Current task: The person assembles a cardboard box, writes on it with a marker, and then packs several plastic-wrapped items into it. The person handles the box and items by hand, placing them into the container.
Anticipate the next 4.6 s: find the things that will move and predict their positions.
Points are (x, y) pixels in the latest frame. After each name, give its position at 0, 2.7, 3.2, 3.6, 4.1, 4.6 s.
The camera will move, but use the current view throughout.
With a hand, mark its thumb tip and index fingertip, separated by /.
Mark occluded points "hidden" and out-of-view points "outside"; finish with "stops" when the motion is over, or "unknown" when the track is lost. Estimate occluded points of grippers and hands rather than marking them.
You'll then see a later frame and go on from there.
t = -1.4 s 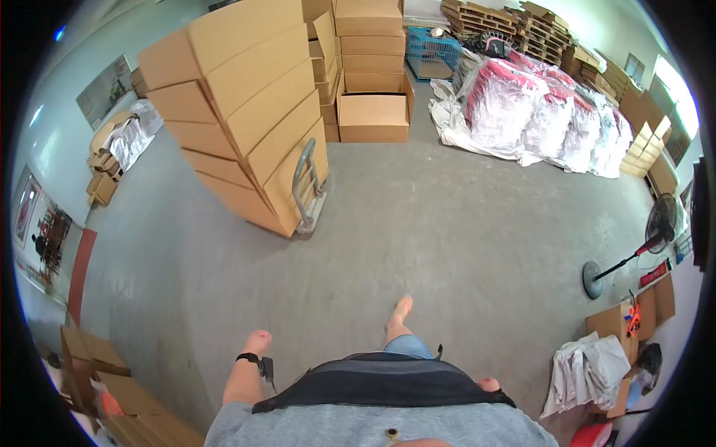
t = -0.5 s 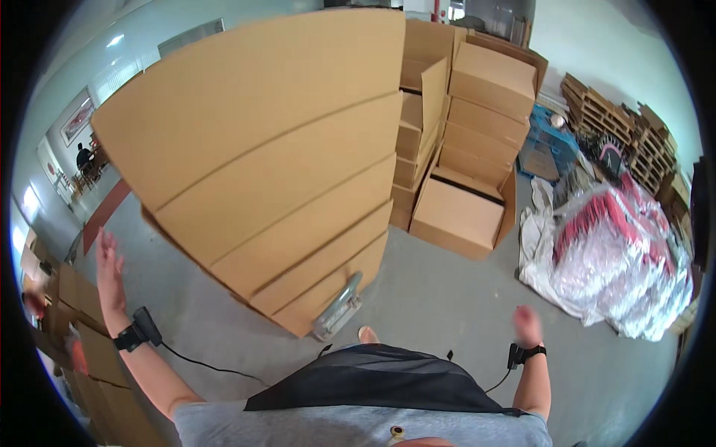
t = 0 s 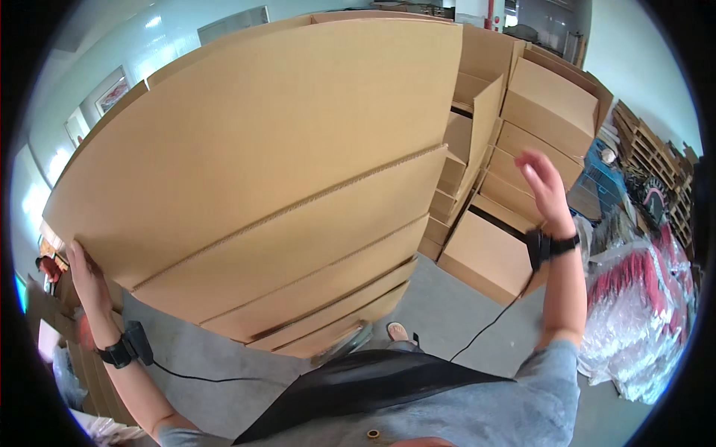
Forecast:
large brown cardboard box: (257, 129) (292, 90) (513, 156) (588, 200) (651, 272) (636, 264)

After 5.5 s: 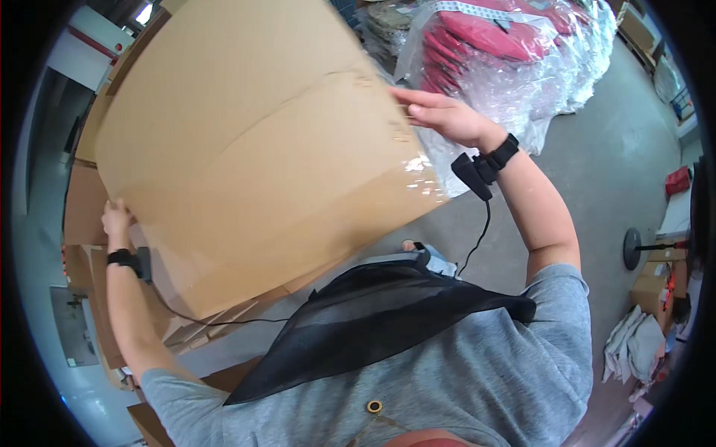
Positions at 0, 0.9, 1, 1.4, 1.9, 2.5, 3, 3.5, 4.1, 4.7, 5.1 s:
large brown cardboard box: (263, 156) (258, 157) (262, 151) (260, 136) (243, 168) (303, 141) (227, 190) (239, 214) (250, 217) (253, 205) (259, 189)
left hand: (126, 190)/(117, 195) (199, 206)/(191, 200) (197, 197)/(191, 194) (208, 172)/(203, 172) (242, 238)/(229, 222) (257, 238)/(250, 227) (262, 229)/(214, 190) (330, 223)/(318, 198) (249, 277)/(237, 269) (229, 286)/(220, 280) (245, 287)/(219, 266)
right hand: (413, 109)/(392, 93) (388, 134)/(383, 128) (396, 132)/(391, 127) (377, 129)/(373, 122) (375, 115)/(369, 105) (475, 101)/(470, 108) (419, 142)/(416, 158) (323, 183)/(322, 163) (355, 186)/(355, 167) (385, 167)/(391, 162) (417, 155)/(433, 146)

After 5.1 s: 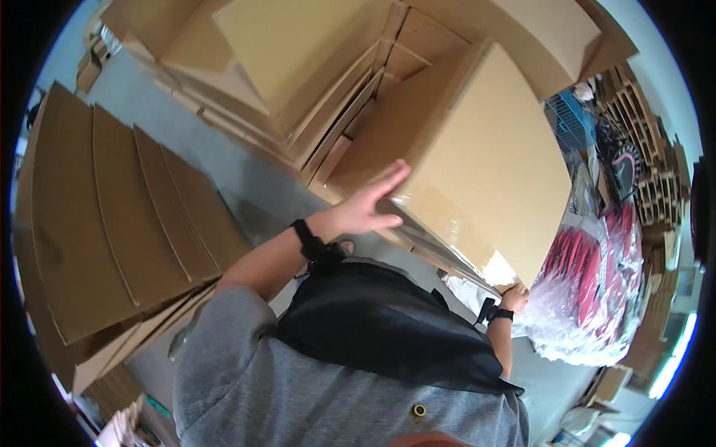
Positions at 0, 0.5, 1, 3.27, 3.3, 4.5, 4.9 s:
large brown cardboard box: (470, 162) (461, 167) (476, 165) (497, 181) (494, 183) (469, 160) (466, 129)
black marker: hidden hidden hidden (588, 285) (587, 281) (515, 229) (523, 191)
left hand: (396, 219)/(405, 170) (454, 261)/(486, 216) (448, 241)/(469, 197) (476, 229)/(469, 200) (476, 230)/(467, 200) (421, 245)/(429, 218) (426, 184)/(433, 166)
right hand: (518, 283)/(525, 289) (530, 289)/(523, 291) (519, 282)/(516, 287) (586, 289)/(587, 290) (586, 289)/(587, 291) (518, 220)/(512, 214) (519, 181)/(517, 177)

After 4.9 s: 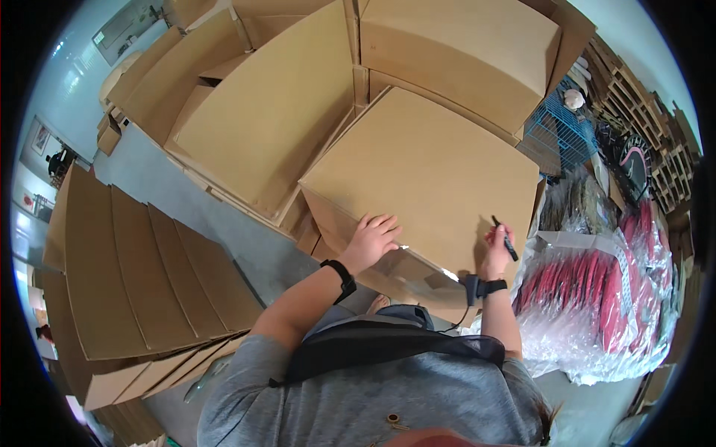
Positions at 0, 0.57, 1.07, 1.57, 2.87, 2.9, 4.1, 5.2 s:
large brown cardboard box: (425, 190) (407, 198) (407, 198) (407, 198) (407, 198) (407, 198) (419, 204) (414, 208)
black marker: (505, 238) (406, 249) (380, 249) (374, 243) (372, 229) (372, 228) (339, 219) (333, 220)
left hand: (396, 250)/(400, 231) (376, 249)/(378, 238) (351, 249)/(345, 245) (342, 242)/(339, 254) (344, 234)/(339, 229) (343, 234)/(338, 229) (315, 222)/(307, 211) (316, 222)/(308, 213)
right hand: (499, 228)/(497, 225) (397, 239)/(397, 241) (371, 240)/(372, 245) (364, 233)/(364, 241) (362, 218)/(361, 227) (360, 218)/(359, 227) (332, 211)/(338, 213) (327, 211)/(334, 215)

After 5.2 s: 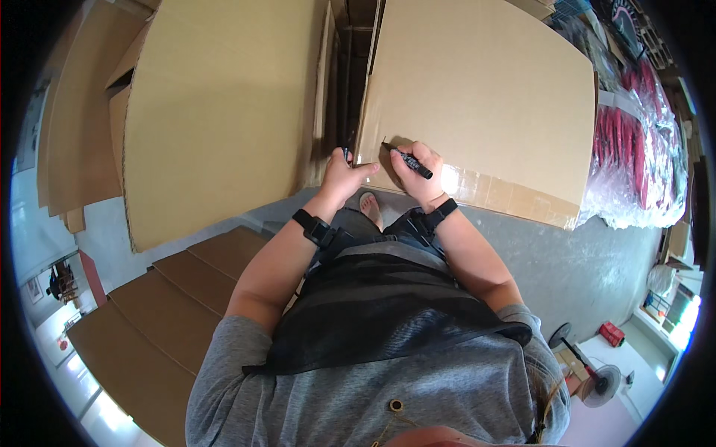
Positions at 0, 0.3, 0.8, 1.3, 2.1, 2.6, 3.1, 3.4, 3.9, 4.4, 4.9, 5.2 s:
large brown cardboard box: (479, 106) (477, 106) (478, 105) (478, 107) (483, 111) (496, 104) (496, 104) (496, 104) (513, 114) (504, 112) (484, 108) (503, 121)
black marker: (409, 161) (412, 155) (411, 159) (412, 156) (485, 155) (447, 190) (445, 198) (477, 197) (610, 239) (631, 204) hidden hidden
black marker cap: (347, 154) (346, 154) (346, 155) (346, 156) (340, 151) (387, 170) hidden hidden hidden hidden hidden hidden
left hand: (374, 166)/(352, 157) (376, 165)/(352, 157) (375, 167)/(352, 158) (374, 167)/(351, 158) (366, 173)/(339, 152) (391, 180)/(380, 171) (413, 211)/(402, 198) (451, 208)/(445, 183) (473, 189)/(479, 148) (475, 154)/(451, 132) (455, 152)/(436, 141) (484, 163)/(468, 145)
right hand: (396, 152)/(406, 153) (399, 148)/(407, 149) (398, 151)/(407, 153) (401, 149)/(409, 149) (474, 147)/(476, 145) (454, 188)/(437, 179) (454, 189)/(433, 197) (491, 192)/(481, 193) (610, 251)/(609, 245) (632, 211)/(630, 209) (599, 172)/(596, 170) (591, 143)/(585, 138)

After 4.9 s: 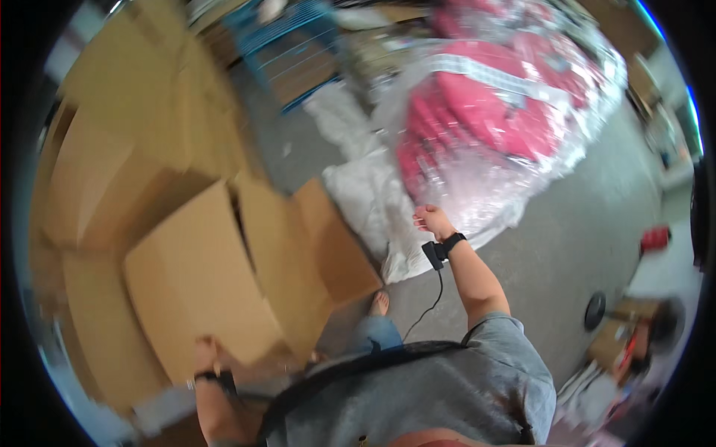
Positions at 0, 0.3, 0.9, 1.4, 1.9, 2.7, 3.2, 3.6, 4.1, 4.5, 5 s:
large brown cardboard box: (229, 285) (220, 303) (238, 324) (246, 375) (256, 389) (353, 273) (269, 309) (236, 336) (195, 341) (198, 325) (269, 256)
left hand: (213, 342)/(203, 340) (221, 345)/(206, 340) (240, 402)/(223, 391) (167, 394)/(173, 388) (185, 441)/(181, 428) (303, 408)/(277, 390) (225, 425)/(215, 414) (221, 404)/(215, 397) (244, 392)/(235, 385) (221, 365)/(212, 360) (246, 355)/(236, 345)
right hand: (416, 210)/(414, 209) (319, 234)/(320, 227) (286, 285)/(288, 283) (324, 335)/(318, 329) (456, 356)/(449, 347) (488, 315)/(481, 309) (424, 285)/(415, 281) (399, 282)/(399, 271) (224, 400)/(218, 379) (231, 390)/(238, 392) (300, 377)/(309, 359)

